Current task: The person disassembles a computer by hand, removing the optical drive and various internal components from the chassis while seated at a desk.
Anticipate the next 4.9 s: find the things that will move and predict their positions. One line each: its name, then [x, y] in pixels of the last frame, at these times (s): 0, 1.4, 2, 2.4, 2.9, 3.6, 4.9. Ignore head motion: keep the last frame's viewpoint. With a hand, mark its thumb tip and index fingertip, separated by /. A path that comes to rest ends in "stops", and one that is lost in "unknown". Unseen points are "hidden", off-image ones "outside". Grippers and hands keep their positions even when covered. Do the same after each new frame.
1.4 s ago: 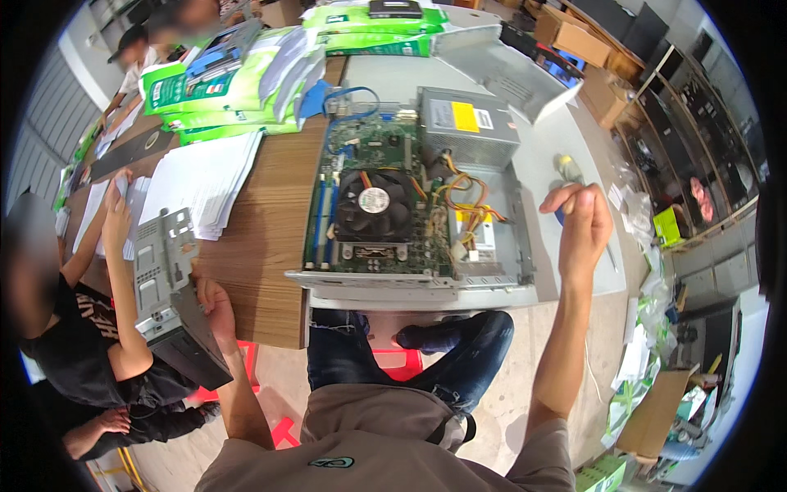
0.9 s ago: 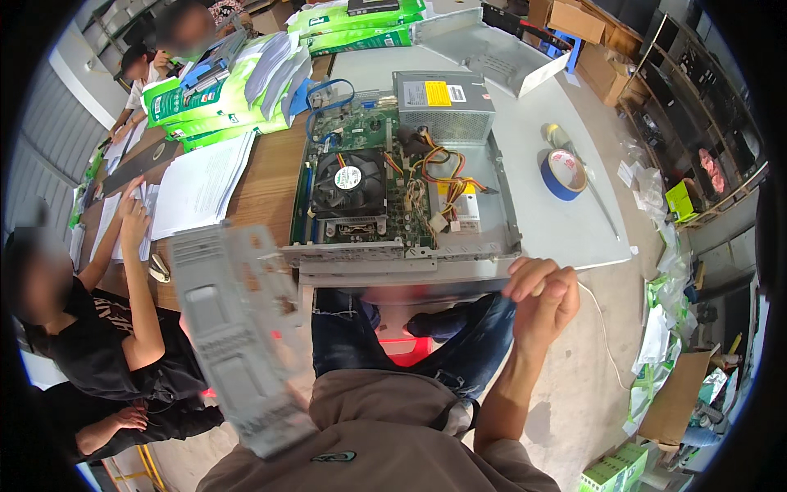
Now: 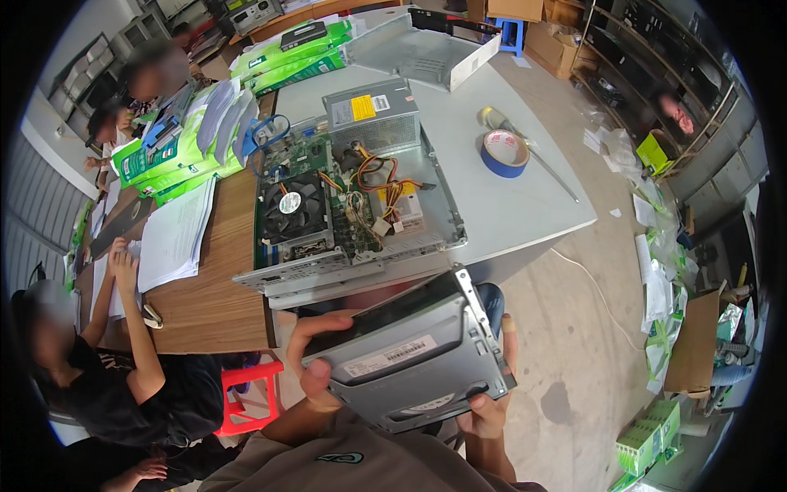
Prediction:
optical drive in gray metal cage: [408, 354] [486, 347] [464, 215] [398, 214] [395, 207] [394, 213] [429, 205]
bundle of multicolored power cables: [381, 184] [387, 192] [365, 180] [359, 183] hidden hidden hidden
left hand: [312, 367]/[337, 322] [391, 174]/[391, 164] [373, 167]/[368, 152] [373, 166]/[371, 153] [365, 136]/[370, 136] [371, 122]/[381, 138] [365, 97]/[376, 99]
right hand: [480, 396]/[502, 317] [540, 383]/[554, 333] [468, 286]/[558, 233] [421, 266]/[382, 231] [391, 261]/[366, 227] [405, 294]/[377, 224] [451, 239]/[492, 194]

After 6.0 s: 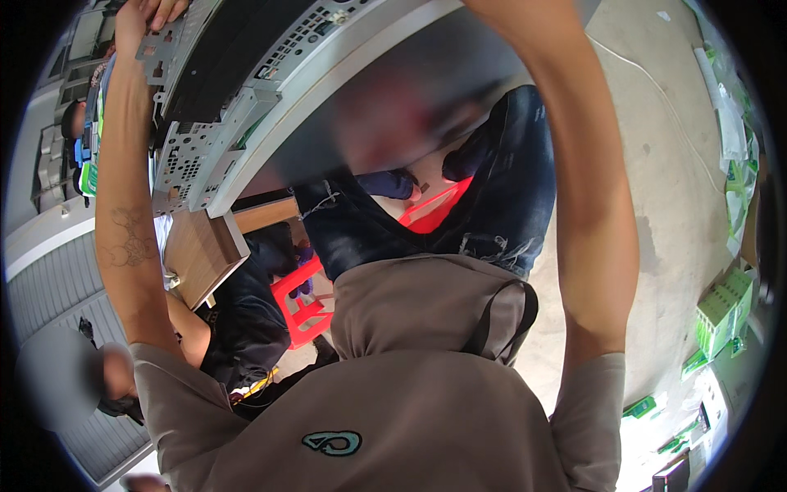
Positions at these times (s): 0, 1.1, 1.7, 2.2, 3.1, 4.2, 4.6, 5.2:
optical drive in gray metal cage: [221, 43] [254, 6] hidden hidden outside outside outside outside
right hand: outside [294, 63]/outside unknown

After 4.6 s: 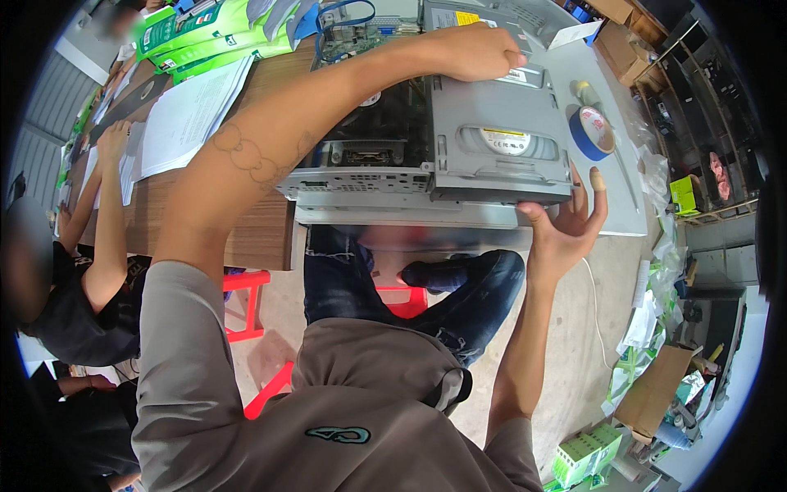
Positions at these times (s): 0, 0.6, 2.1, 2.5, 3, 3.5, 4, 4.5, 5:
optical drive in gray metal cage: [499, 130] [497, 133] [517, 137] [520, 140] [515, 143] [508, 146] [502, 148] [495, 140] [494, 125]
left hand: [523, 64]/[506, 64] [518, 68]/[509, 67] [538, 78]/[533, 75] [540, 79]/[534, 77] [540, 81]/[535, 79] [533, 87]/[530, 82] [523, 84]/[526, 82] [541, 78]/[502, 89] [529, 68]/[486, 77]
right hand: [515, 201]/[594, 170] [515, 198]/[587, 171] [533, 196]/[611, 175] [536, 198]/[601, 176] [535, 203]/[608, 184] [530, 200]/[605, 181] [530, 204]/[594, 190] [522, 207]/[588, 193] [511, 213]/[561, 182]

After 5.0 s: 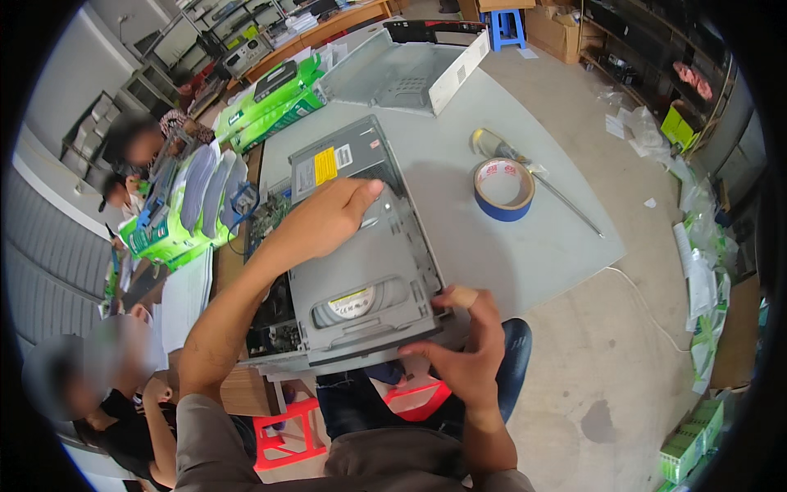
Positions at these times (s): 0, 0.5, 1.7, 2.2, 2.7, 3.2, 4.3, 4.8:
optical drive in gray metal cage: [359, 273] [363, 265] [369, 253] [370, 261] [359, 271] [362, 269] [397, 250] [365, 265]
left hand: [380, 184]/[359, 211] [359, 181]/[351, 202] [381, 160]/[383, 177] [393, 163]/[391, 175] [383, 166]/[377, 178] [392, 180]/[374, 202] [404, 164]/[400, 161] [391, 170]/[385, 172]
right hand: [407, 345]/[443, 298] [395, 348]/[430, 305] [420, 316]/[481, 267] [415, 321]/[472, 275] [406, 327]/[462, 279] [412, 328]/[452, 286] [424, 308]/[471, 254] [430, 323]/[487, 257]

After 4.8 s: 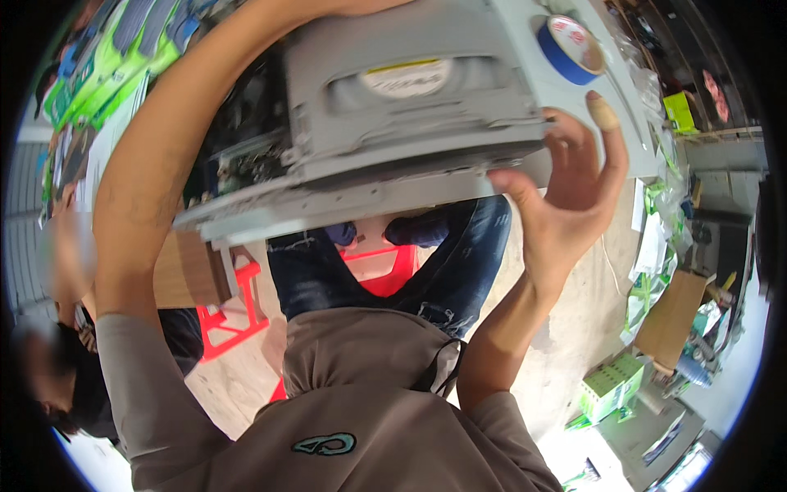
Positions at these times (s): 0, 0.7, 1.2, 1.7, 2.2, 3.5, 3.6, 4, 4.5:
optical drive in gray metal cage: [406, 71] [395, 76] [468, 59] [483, 56] [433, 99] [437, 128] [432, 127] [437, 83] [427, 66]
left hand: outside outside outside/[438, 6] outside/[446, 8] outside [357, 165]/[346, 81] [357, 162]/[349, 80] [344, 167]/[303, 90] [333, 173]/[291, 157]
right hand: [500, 170]/[606, 116] [538, 161]/[569, 107] [526, 176]/[546, 120] [514, 181]/[540, 112] [516, 169]/[543, 104] [516, 160]/[576, 118] [512, 159]/[573, 115] [495, 153]/[551, 108] [497, 161]/[561, 122]

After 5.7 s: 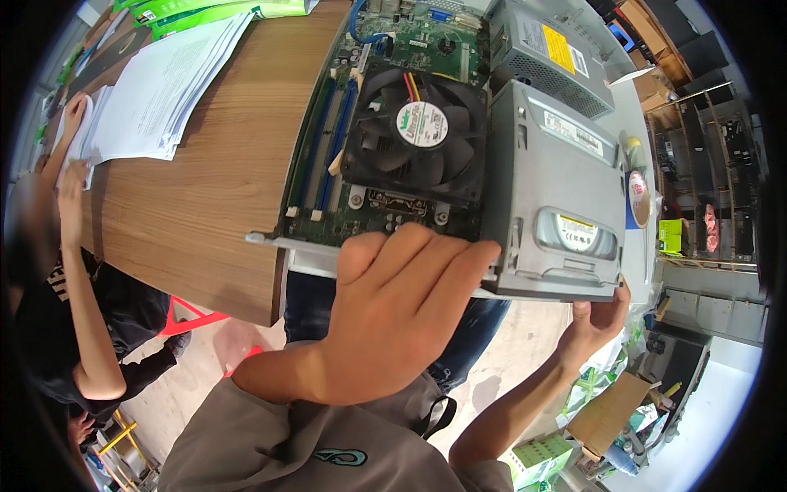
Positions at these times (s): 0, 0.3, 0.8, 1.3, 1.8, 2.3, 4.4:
optical drive in gray metal cage: [559, 197] [563, 199] [557, 201] [558, 192] [581, 184] [594, 151] [396, 101]
left hand: [463, 281]/[489, 247] [456, 284]/[483, 249] [481, 297]/[478, 248] [487, 286]/[483, 236] [569, 140]/[536, 94] [585, 92]/[560, 63] [296, 73]/[316, 84]
right hand: [579, 295]/[613, 269] [580, 298]/[615, 272] [574, 301]/[612, 272] [564, 289]/[604, 258] [622, 270]/[643, 246] [672, 295]/[708, 263] [613, 63]/[594, 71]

